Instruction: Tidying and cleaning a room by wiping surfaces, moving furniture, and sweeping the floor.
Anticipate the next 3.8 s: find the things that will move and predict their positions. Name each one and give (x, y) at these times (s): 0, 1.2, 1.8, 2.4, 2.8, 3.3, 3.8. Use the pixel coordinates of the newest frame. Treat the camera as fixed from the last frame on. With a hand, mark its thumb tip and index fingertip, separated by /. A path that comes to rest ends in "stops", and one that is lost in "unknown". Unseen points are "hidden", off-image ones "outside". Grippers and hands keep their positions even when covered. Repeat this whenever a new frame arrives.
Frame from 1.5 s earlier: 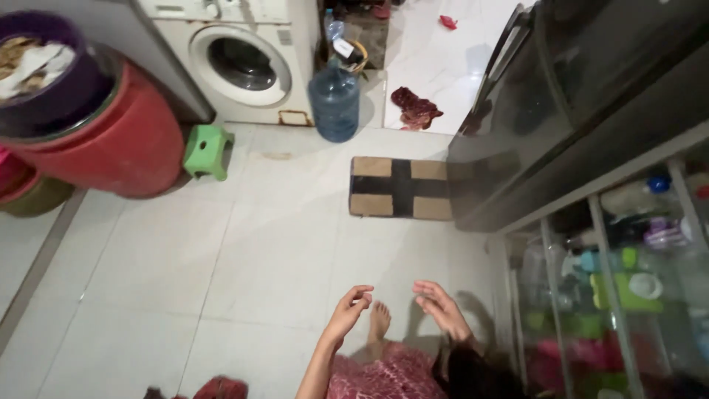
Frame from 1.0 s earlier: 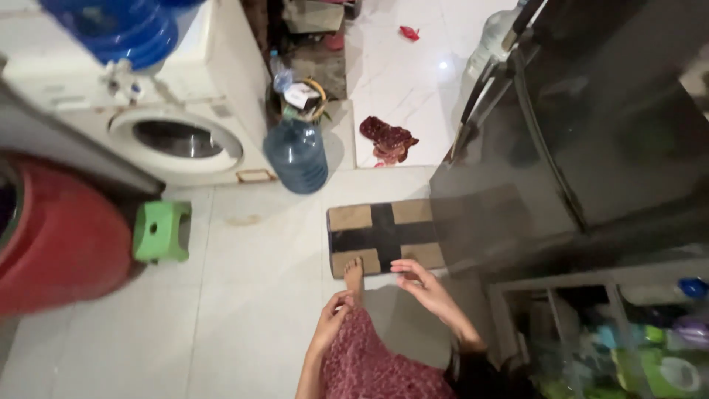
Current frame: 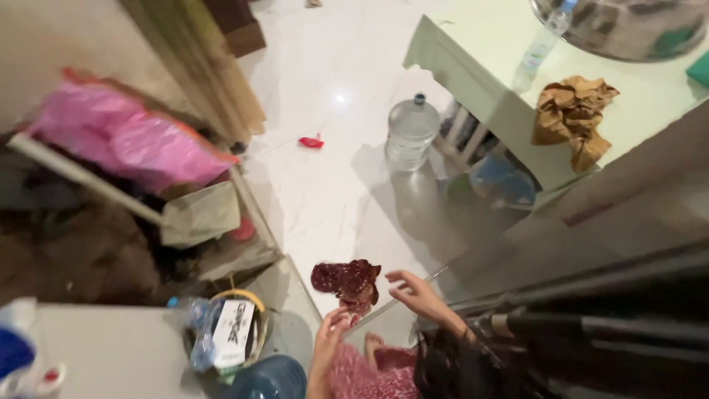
tan wiping cloth: (574, 116) (574, 116) (572, 119) (497, 133) (565, 79) (507, 2) (486, 41)
small clear bottle with blue cap: (543, 47) (543, 47) (543, 47) (479, 20) (404, 27) (398, 58) (444, 25)
left hand: (344, 319)/(345, 307) (444, 73)/(447, 74) (552, 23)/outside outside outside (415, 29)/(400, 16) outside
right hand: (391, 291)/(387, 278) (556, 78)/(588, 72) (561, 75)/(591, 66) (522, 100)/(528, 102) (568, 32)/(596, 33) outside (490, 20)/outside

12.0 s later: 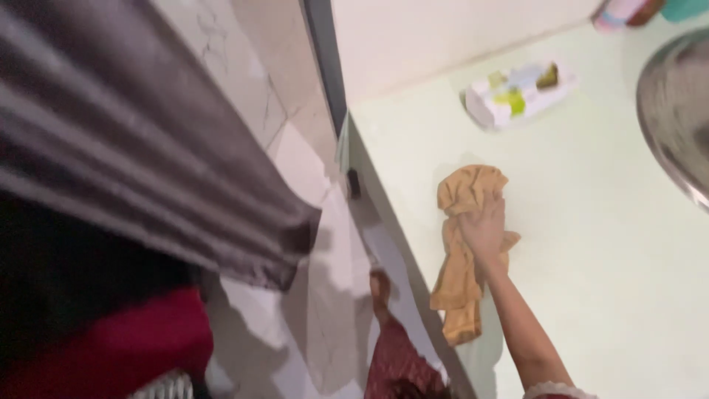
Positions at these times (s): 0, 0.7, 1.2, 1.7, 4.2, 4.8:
tan wiping cloth: (468, 238) (406, 122) (470, 226) (535, 394) (563, 181) (488, 158)
white and green cake box: (518, 94) (518, 94) (518, 94) (518, 94) (390, 144) (384, 114)
light blue hairbrush: (523, 80) (523, 80) (523, 80) (523, 80) (379, 140) (372, 110)
right hand: (460, 212)/(487, 187) (395, 117)/(409, 91) (460, 228)/(482, 216) outside/(575, 397) (548, 175)/(584, 164) (464, 145)/(494, 135)

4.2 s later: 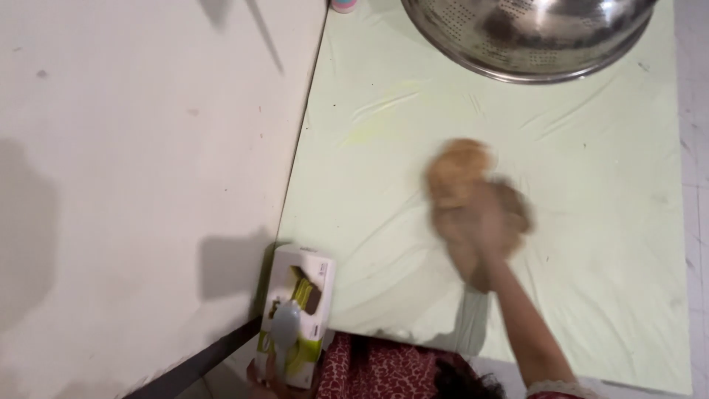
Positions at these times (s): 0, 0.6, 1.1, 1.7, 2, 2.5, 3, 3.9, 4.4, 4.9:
tan wiping cloth: (474, 211) (400, 249) (440, 317) (527, 253) (549, 210) (549, 196) (555, 183) (538, 175) (562, 189) (496, 228)
white and green cake box: (297, 316) (276, 343) (291, 289) (371, 98) (384, 79) (460, 92) outside outside outside outside
light blue hairbrush: (285, 330) (263, 359) (276, 302) (360, 98) (372, 82) (446, 94) outside outside outside (399, 124)
left hand: (306, 381)/(272, 369) outside/(244, 394) (308, 348)/(258, 335) (387, 143)/(352, 116) (405, 127)/(369, 100) (468, 137)/(439, 104) outside outside (507, 8)/outside unknown
right hand: (456, 214)/(471, 180) (365, 262)/(378, 230) (426, 341)/(427, 307) (505, 258)/(537, 233) (528, 193)/(564, 175) (529, 178)/(564, 158) (530, 174)/(569, 152) (517, 184)/(555, 166) (536, 179)/(576, 157) (471, 226)/(497, 200)

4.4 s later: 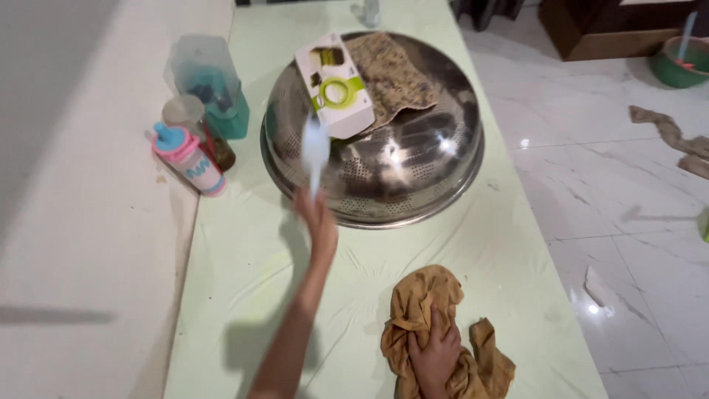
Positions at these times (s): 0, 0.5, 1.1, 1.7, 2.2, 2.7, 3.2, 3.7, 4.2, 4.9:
tan wiping cloth: (438, 332) (388, 374) outside outside outside outside outside outside outside outside
light blue hairbrush: (316, 153) (244, 332) outside outside outside outside outside outside outside outside
right hand: (409, 329)/(435, 303) outside/(368, 374) outside outside outside outside outside outside outside outside

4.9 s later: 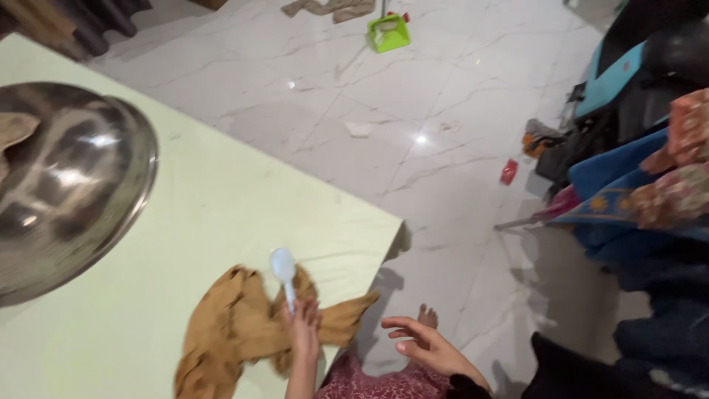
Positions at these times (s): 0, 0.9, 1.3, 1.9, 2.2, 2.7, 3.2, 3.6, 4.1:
left hand: (296, 299)/(295, 291) (384, 214)/(371, 212) (496, 54)/(500, 54) outside outside outside outside outside outside
right hand: (399, 344)/(387, 323) (527, 160)/(510, 155) (557, 56)/(546, 62) outside outside outside outside outside outside

